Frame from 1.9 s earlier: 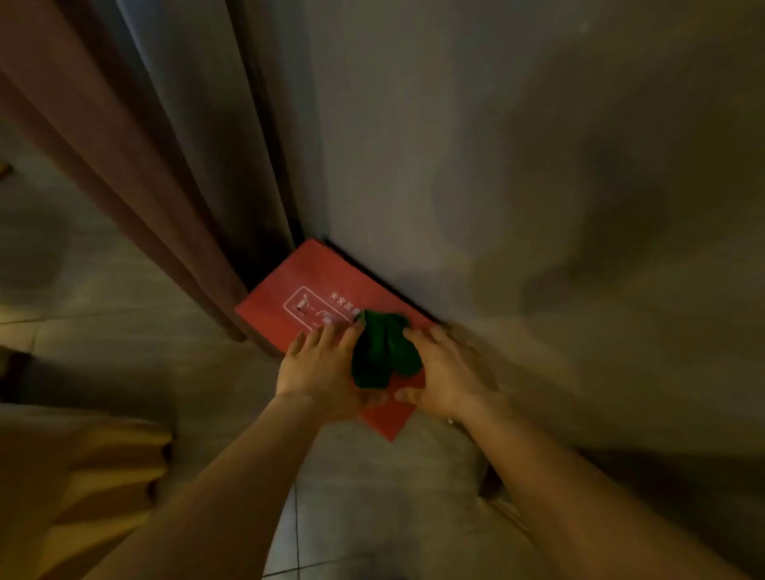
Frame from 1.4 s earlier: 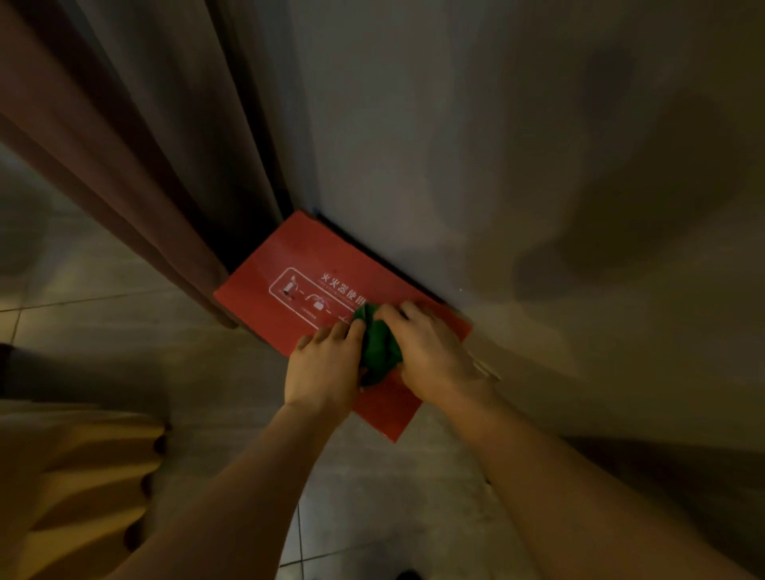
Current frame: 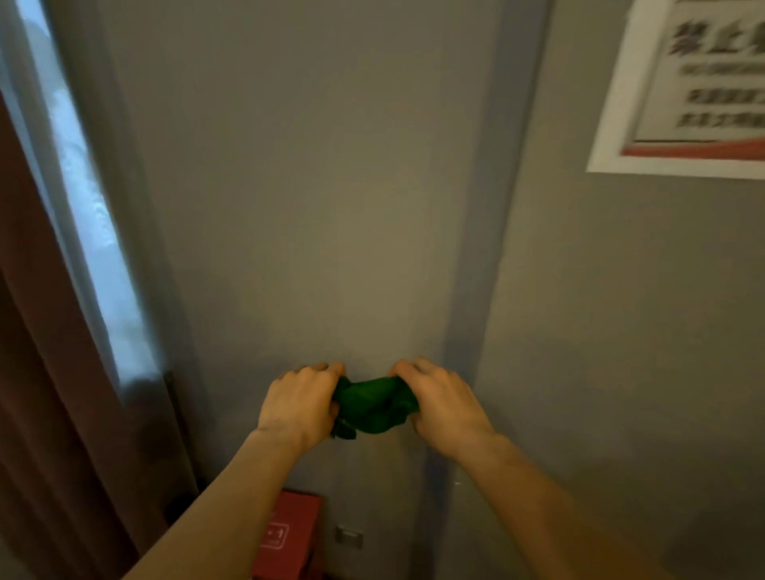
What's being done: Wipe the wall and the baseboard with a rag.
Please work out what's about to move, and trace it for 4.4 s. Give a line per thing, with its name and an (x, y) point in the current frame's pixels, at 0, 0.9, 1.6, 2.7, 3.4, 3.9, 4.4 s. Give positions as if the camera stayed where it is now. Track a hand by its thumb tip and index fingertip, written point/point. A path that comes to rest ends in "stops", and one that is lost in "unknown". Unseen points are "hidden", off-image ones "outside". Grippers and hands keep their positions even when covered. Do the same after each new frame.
green rag: (374, 405) (687, 447) (623, 467) outside outside outside outside
left hand: (337, 396)/(340, 381) (626, 419)/(633, 403) (578, 448)/(579, 431) outside outside outside outside
right hand: (421, 405)/(398, 382) (763, 466)/(729, 426) (680, 478)/(654, 449) outside outside outside outside

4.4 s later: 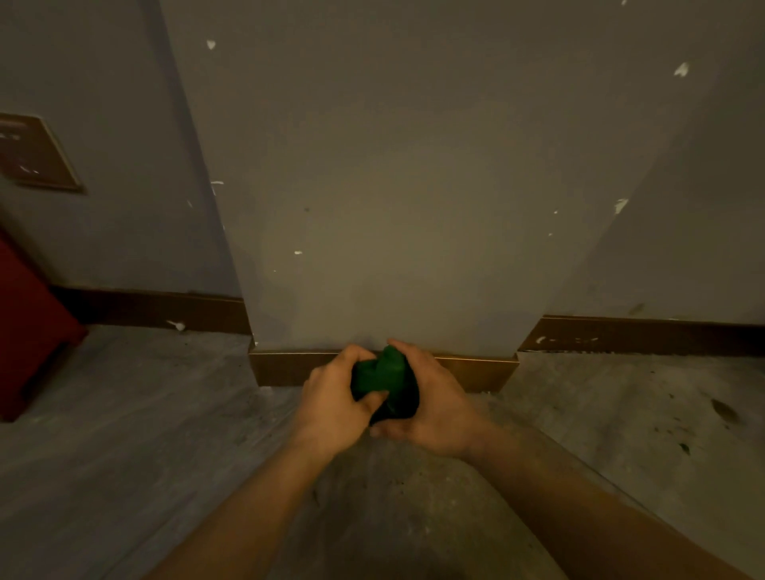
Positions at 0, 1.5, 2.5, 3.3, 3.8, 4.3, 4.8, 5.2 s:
green rag: (386, 381) (371, 383) (443, 387) (559, 400) (485, 421) (420, 433) (425, 391) (527, 331)
left hand: (378, 395)/(379, 368) (387, 472)/(343, 415) (389, 474)/(348, 405) (390, 469)/(347, 397) (414, 459)/(386, 385) (425, 456)/(420, 401) (416, 399)/(413, 363) (507, 343)/(506, 305)
right hand: (371, 431)/(390, 343) (357, 394)/(350, 395) (440, 406)/(425, 391) (562, 428)/(528, 393) (501, 443)/(462, 394) (431, 450)/(418, 401) (438, 404)/(425, 360) (542, 348)/(533, 300)

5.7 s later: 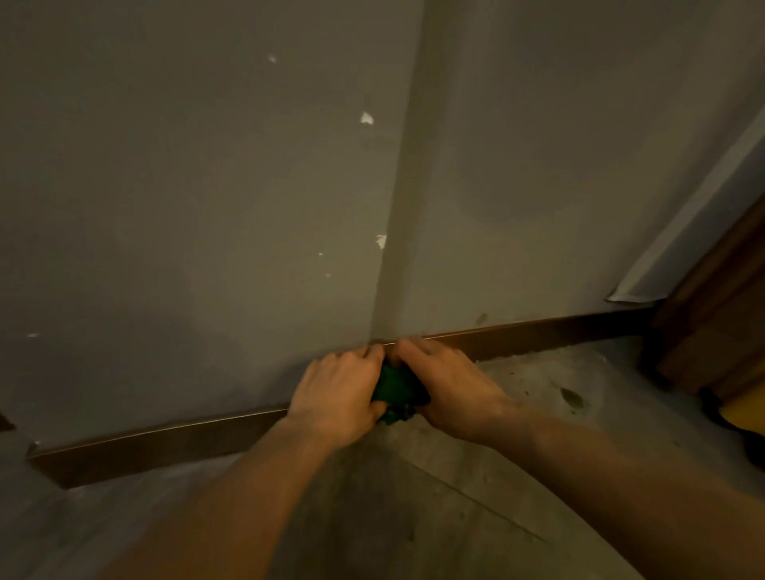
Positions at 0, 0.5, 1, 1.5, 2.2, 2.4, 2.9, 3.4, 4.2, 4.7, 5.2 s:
green rag: (399, 390) (447, 386) (449, 388) (453, 383) (412, 368) (394, 370) (431, 367) (480, 357) (492, 372) (468, 397) (460, 401)
left hand: (385, 398)/(379, 361) (437, 393)/(430, 358) (439, 390)/(433, 365) (457, 410)/(414, 370) (454, 436)/(407, 396) (451, 438)/(407, 400) (453, 437)/(409, 396) (452, 436)/(411, 393) (468, 421)/(423, 371) (473, 417)/(460, 374) (449, 417)/(447, 386)
right hand: (405, 398)/(394, 367) (453, 397)/(443, 369) (446, 417)/(441, 363) (458, 397)/(447, 356) (430, 384)/(406, 372) (409, 385)/(389, 376) (449, 377)/(426, 364) (498, 370)/(475, 354) (505, 392)/(493, 352) (480, 413)/(466, 379) (468, 414)/(459, 383)

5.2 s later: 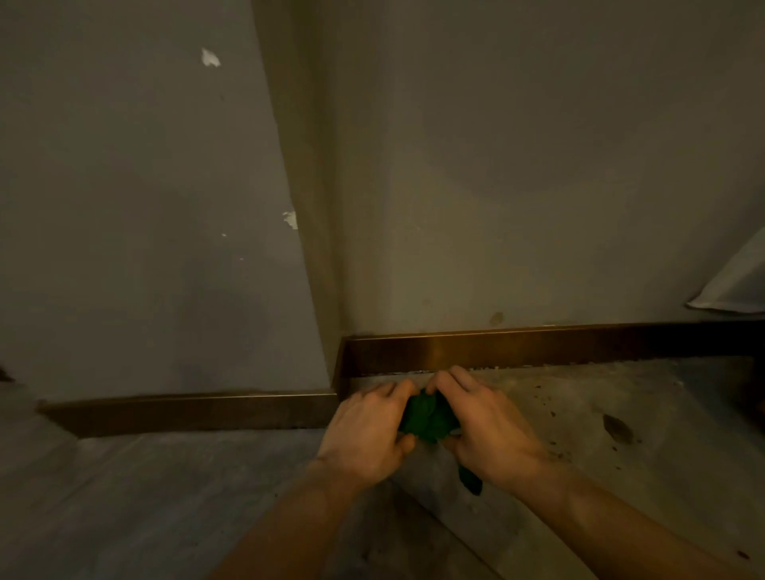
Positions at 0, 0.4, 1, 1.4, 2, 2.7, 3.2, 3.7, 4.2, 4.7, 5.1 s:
green rag: (428, 416) (376, 388) (85, 347) outside outside outside outside (13, 376) (48, 380) (8, 403) outside
left hand: (414, 433)/(416, 395) (363, 404)/(365, 360) (60, 357)/(91, 300) outside outside outside outside outside outside outside outside
right hand: (437, 432)/(426, 395) (392, 406)/(375, 361) (110, 362)/(73, 308) outside outside outside outside (6, 402)/(8, 391) (40, 405)/(42, 397) (6, 412)/outside outside

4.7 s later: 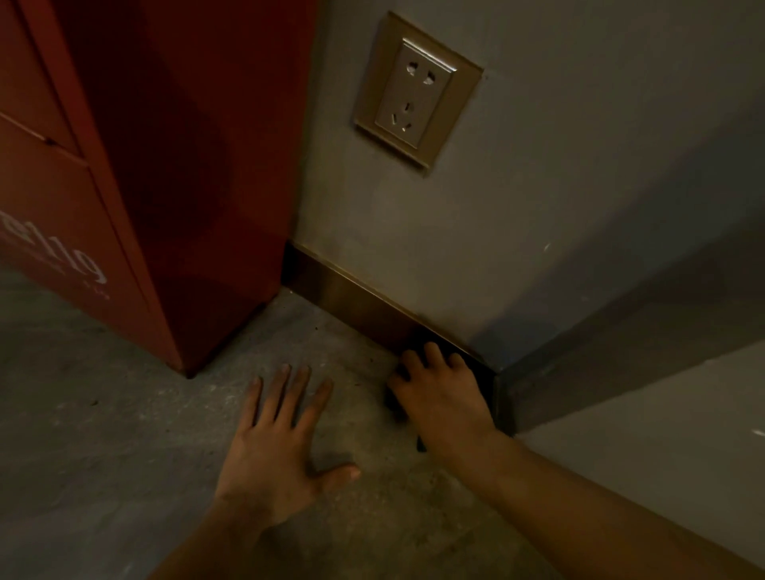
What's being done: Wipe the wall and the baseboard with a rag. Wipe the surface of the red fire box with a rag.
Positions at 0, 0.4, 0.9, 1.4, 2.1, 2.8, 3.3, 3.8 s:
green rag: (418, 395) (380, 429) (433, 492) (494, 535) hidden hidden hidden hidden
left hand: (359, 468)/(330, 382) (386, 503)/(363, 383) (439, 523)/(437, 453) (480, 553)/(491, 505) unknown
right hand: (419, 408)/(400, 375) (402, 458)/(386, 399) (460, 515)/(450, 457) (531, 571)/(518, 487) unknown

